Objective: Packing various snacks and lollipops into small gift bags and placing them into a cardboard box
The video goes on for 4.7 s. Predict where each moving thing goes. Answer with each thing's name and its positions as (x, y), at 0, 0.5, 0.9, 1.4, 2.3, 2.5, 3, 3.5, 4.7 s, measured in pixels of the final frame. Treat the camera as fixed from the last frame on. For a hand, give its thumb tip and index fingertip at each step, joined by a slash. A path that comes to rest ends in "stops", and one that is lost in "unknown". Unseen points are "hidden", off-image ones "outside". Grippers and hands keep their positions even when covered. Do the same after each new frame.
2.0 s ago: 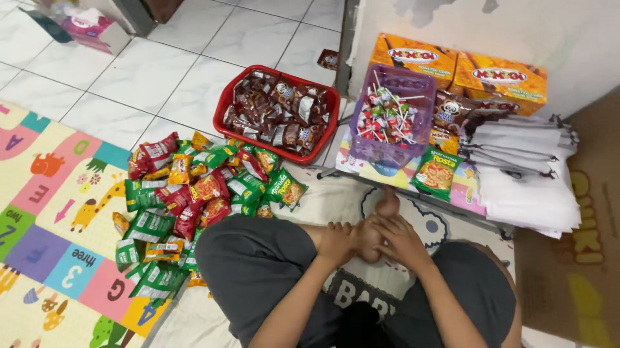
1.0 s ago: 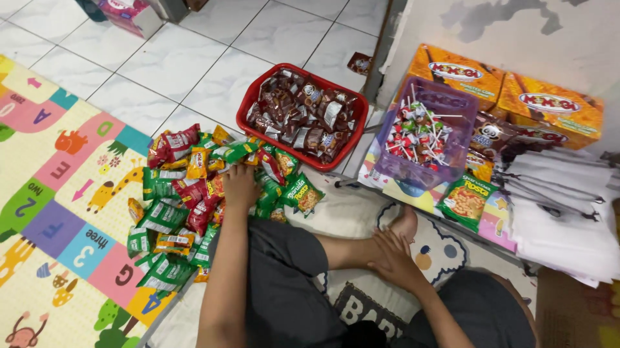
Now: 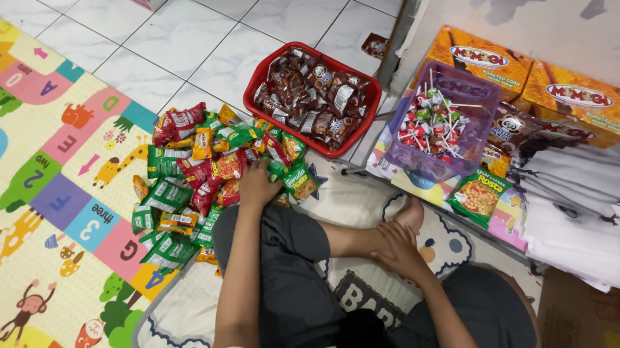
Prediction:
translucent drawstring gift bag with bear print: (573, 230) (573, 230) (573, 230) (573, 230) (574, 232) (571, 224) (614, 188) (414, 248) (377, 251)
green Garuda Rosta snack packet: (301, 181) (289, 170) (292, 168) (306, 171) stops
left hand: (284, 183)/(271, 164) (275, 169)/(260, 149) (272, 169)/(260, 148) (276, 165)/(268, 147) (301, 163)/(307, 159) (303, 165)/(309, 161) (303, 166)/(309, 158) (374, 208)/(397, 236) (324, 176)/(342, 176)
right hand: (369, 254)/(376, 225) (370, 254)/(376, 225) (372, 255)/(377, 227) (444, 236)/(439, 228) (565, 192)/(566, 192) (587, 185)/(585, 186) outside (412, 296)/(404, 288) (419, 273)/(428, 265)

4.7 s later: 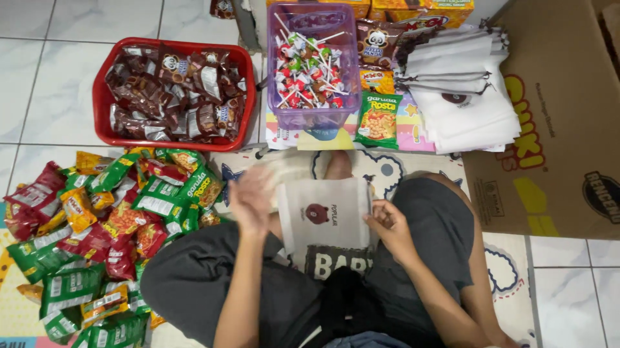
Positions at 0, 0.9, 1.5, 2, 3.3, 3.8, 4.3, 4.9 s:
translucent drawstring gift bag with bear print: (325, 215) (321, 201) (318, 198) (316, 198) (322, 201) (314, 202) (333, 213) (306, 206)
green Garuda Rosta snack packet: (379, 120) (379, 120) (379, 120) (379, 120) (379, 120) (379, 120) (379, 120) (383, 147)
left hand: (230, 178)/(250, 167) (330, 213)/(328, 223) (335, 218)/(330, 226) (336, 225)/(328, 228) (336, 227)/(328, 233) (297, 208)/(301, 190) (336, 232)/(341, 214) (296, 211)/(301, 194)
right hand: (366, 217)/(370, 206) (330, 240)/(333, 214) (334, 237)/(334, 216) (335, 236)/(334, 221) (338, 229)/(334, 224) (338, 231)/(330, 210) (392, 123)/(380, 101) (378, 164)/(404, 129)

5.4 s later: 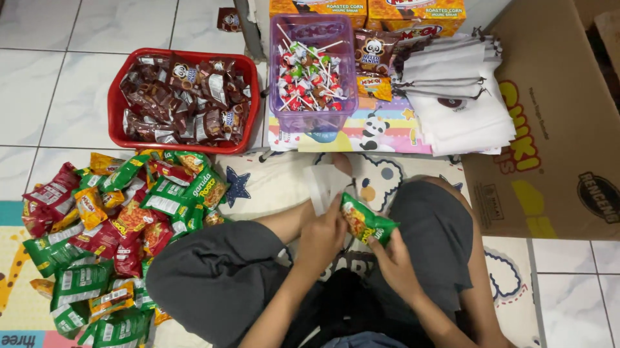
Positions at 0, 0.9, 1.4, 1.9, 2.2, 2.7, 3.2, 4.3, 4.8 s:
translucent drawstring gift bag with bear print: (327, 190) (381, 212) (374, 217) (377, 217) (374, 219) (374, 223) (355, 207) (309, 168) (310, 162)
green Garuda Rosta snack packet: (367, 221) (366, 208) (356, 212) (363, 209) (354, 205) (344, 207) (320, 199) (296, 196) (299, 190)
left hand: (342, 219)/(340, 193) (412, 278)/(407, 263) (358, 220)/(361, 205) (359, 209)/(363, 204) (363, 213)/(348, 195) (361, 228)/(344, 205) (338, 210)/(331, 196) (276, 188)/(295, 186) (282, 188)/(295, 185)
right hand: (371, 237)/(372, 221) (412, 235)/(397, 231) (422, 239)/(406, 235) (430, 247)/(412, 244) (431, 247)/(411, 244) (407, 226)/(387, 224) (406, 218)/(383, 218) (403, 126)/(390, 124) (373, 107)/(377, 101)

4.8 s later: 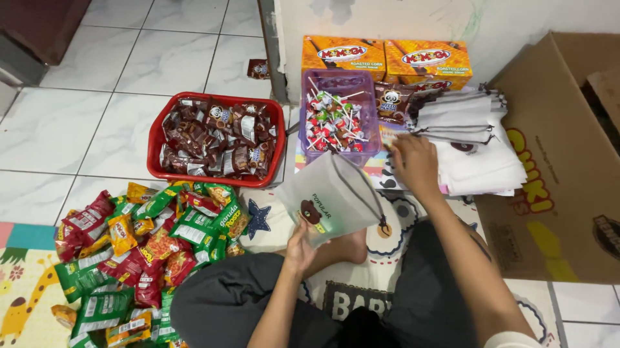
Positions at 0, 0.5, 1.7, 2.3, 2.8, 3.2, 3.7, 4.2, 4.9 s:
translucent drawstring gift bag with bear print: (329, 198) (346, 209) (360, 232) (371, 242) (374, 244) (372, 241) (373, 241) (366, 226) (362, 215)
green Garuda Rosta snack packet: (318, 224) (330, 228) (346, 248) (352, 257) (352, 258) (353, 257) (354, 254) (346, 246) (349, 237)
small yellow Momogi snack packet: (391, 135) (414, 175) (368, 225) (361, 227) (351, 226) (347, 220) (348, 218) (335, 213) (329, 209)
left hand: (303, 222)/(314, 219) (317, 227)/(317, 225) (344, 245)/(332, 231) (352, 254)/(344, 247) (351, 260)/(346, 243) (343, 240)/(347, 241) (349, 235)/(352, 235) (346, 226)/(347, 225) (332, 229)/(333, 224)
right hand: (390, 149)/(393, 144) (415, 183)/(434, 168) (381, 241)/(384, 232) (373, 237)/(373, 234) (367, 233)/(366, 231) (359, 227)/(357, 227) (365, 217)/(361, 218) (396, 214)/(390, 216) (405, 207)/(409, 177)

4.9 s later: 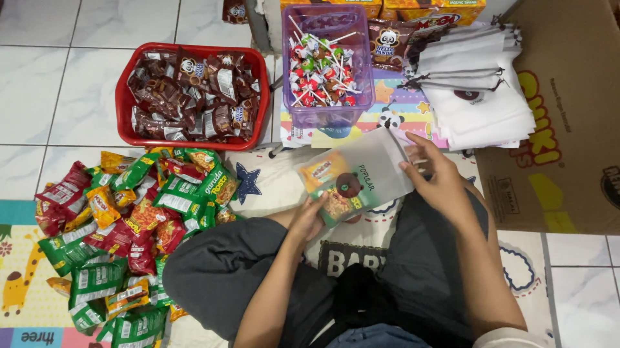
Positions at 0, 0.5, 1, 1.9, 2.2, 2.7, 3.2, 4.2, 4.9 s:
translucent drawstring gift bag with bear print: (356, 176) (366, 178) (366, 177) (365, 173) (363, 174) (365, 175) (359, 178) (368, 190) (359, 198)
green Garuda Rosta snack packet: (344, 198) (332, 209) (339, 207) (336, 208) (334, 208) (335, 206) (346, 202) (352, 211) (356, 217)
small yellow Momogi snack packet: (323, 170) (323, 175) (330, 175) (329, 174) (328, 174) (330, 173) (329, 173) (338, 183) (332, 184)
left hand: (326, 191)/(327, 185) (332, 191)/(331, 189) (333, 195)/(335, 192) (333, 195)/(335, 189) (334, 194)/(334, 188) (320, 184)/(337, 184) (317, 185)/(336, 185) (324, 192)/(341, 190) (333, 195)/(346, 193)
right hand: (403, 166)/(408, 132) (332, 201)/(318, 184) (344, 194)/(337, 178) (337, 197)/(336, 185) (337, 198)/(334, 184) (340, 197)/(335, 186) (399, 169)/(403, 146) (409, 179)/(410, 193) (375, 198)/(364, 182)

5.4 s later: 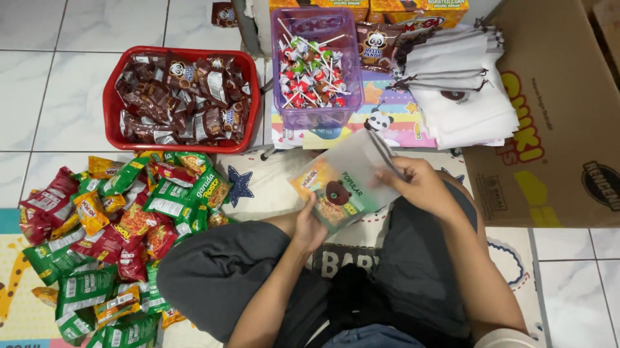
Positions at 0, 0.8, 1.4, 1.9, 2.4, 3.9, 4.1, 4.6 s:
translucent drawstring gift bag with bear print: (346, 182) (309, 180) (300, 178) (313, 172) (317, 172) (331, 172) (334, 176) (348, 187)
green Garuda Rosta snack packet: (342, 202) (305, 206) (294, 203) (307, 194) (311, 193) (319, 197) (322, 202) (329, 204)
small yellow Momogi snack packet: (312, 179) (271, 177) (263, 174) (276, 174) (282, 170) (291, 169) (296, 171) (312, 174)
brown Hello Panda snack packet: (376, 46) (376, 46) (376, 46) (376, 46) (376, 46) (405, 96) (409, 141) (372, 184)
left hand: (313, 186)/(335, 183) (271, 195)/(288, 177) (263, 196)/(278, 179) (284, 188)/(301, 177) (287, 188)/(307, 176) (308, 189)/(306, 186) (311, 192)/(305, 189) (327, 199)/(316, 190)
right hand: (375, 176)/(372, 175) (375, 137)/(378, 114) (372, 162)/(367, 145) (363, 175)/(360, 149) (416, 148)/(416, 129) (409, 114)/(416, 95) (420, 158)/(423, 136) (388, 204)/(377, 178)

